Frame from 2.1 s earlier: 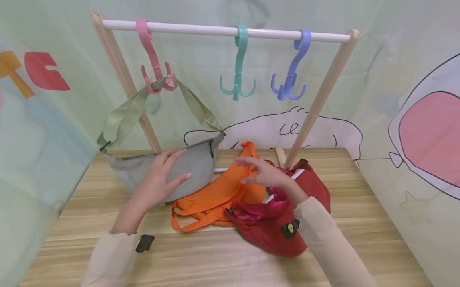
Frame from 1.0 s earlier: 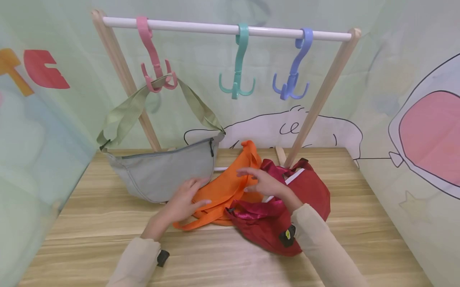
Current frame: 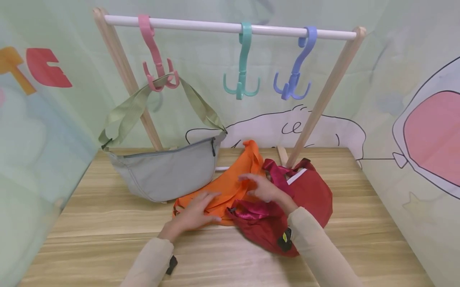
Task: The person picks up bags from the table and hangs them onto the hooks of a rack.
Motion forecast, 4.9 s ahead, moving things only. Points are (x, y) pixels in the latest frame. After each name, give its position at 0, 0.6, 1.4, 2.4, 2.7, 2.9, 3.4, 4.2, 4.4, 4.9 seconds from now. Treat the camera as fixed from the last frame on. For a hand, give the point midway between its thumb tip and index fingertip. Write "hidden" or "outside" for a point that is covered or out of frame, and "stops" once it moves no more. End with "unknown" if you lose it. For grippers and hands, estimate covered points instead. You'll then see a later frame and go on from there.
left hand: (213, 204) (213, 207) (212, 205) (207, 198) (205, 199) (204, 199) (201, 199) (199, 195) (198, 192) (197, 188)

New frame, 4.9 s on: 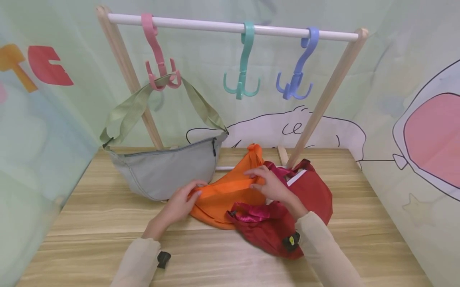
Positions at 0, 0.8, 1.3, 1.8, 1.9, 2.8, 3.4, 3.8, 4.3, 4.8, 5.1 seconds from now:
left hand: (197, 188) (194, 183) (194, 179) (195, 180) (195, 180) (194, 175) (193, 170) (193, 166) (188, 161) (184, 159) (184, 158)
right hand: (238, 180) (239, 175) (239, 170) (240, 168) (240, 167) (242, 165) (243, 162) (245, 159) (249, 157) (250, 155) (251, 153)

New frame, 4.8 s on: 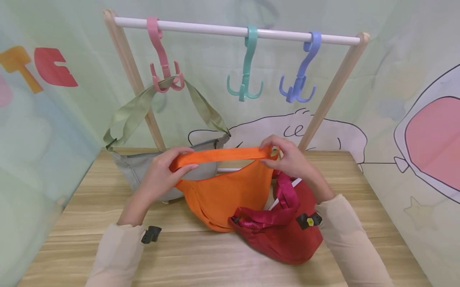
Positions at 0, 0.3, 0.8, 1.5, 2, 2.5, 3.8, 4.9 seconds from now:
orange shoulder bag: (229, 195) (229, 195) (229, 195) (230, 194) (234, 193) (235, 192) (235, 188) (234, 183)
left hand: (187, 160) (187, 159) (187, 155) (190, 153) (193, 150) (195, 145) (197, 133) (200, 126)
right hand: (252, 156) (253, 154) (255, 152) (253, 147) (254, 143) (256, 138) (257, 128) (259, 120)

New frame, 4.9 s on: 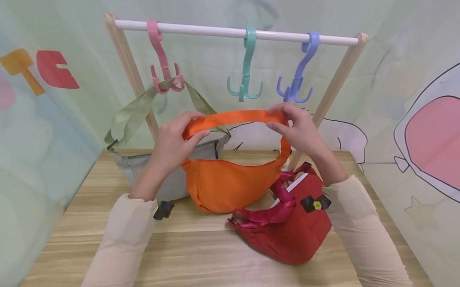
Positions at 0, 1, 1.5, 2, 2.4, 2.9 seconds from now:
orange shoulder bag: (234, 183) (235, 177) (235, 176) (237, 174) (237, 171) hidden
left hand: (199, 127) (203, 118) (205, 116) (207, 110) (208, 104) unknown
right hand: (258, 120) (262, 111) (262, 108) (264, 102) (266, 98) unknown

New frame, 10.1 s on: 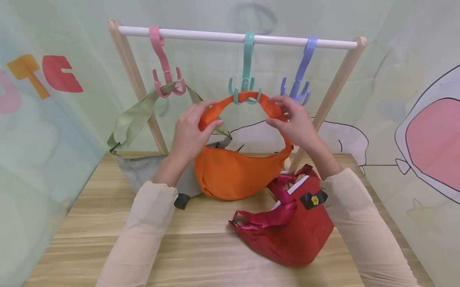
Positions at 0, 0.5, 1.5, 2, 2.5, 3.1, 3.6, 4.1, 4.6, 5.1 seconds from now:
left hand: (212, 113) (211, 115) (206, 118) (204, 118) (205, 123) (210, 132) (213, 141) (215, 146) (220, 153) (227, 163)
right hand: (259, 112) (259, 114) (259, 118) (260, 120) (260, 124) (261, 132) (261, 140) (262, 147) (263, 157) (263, 169)

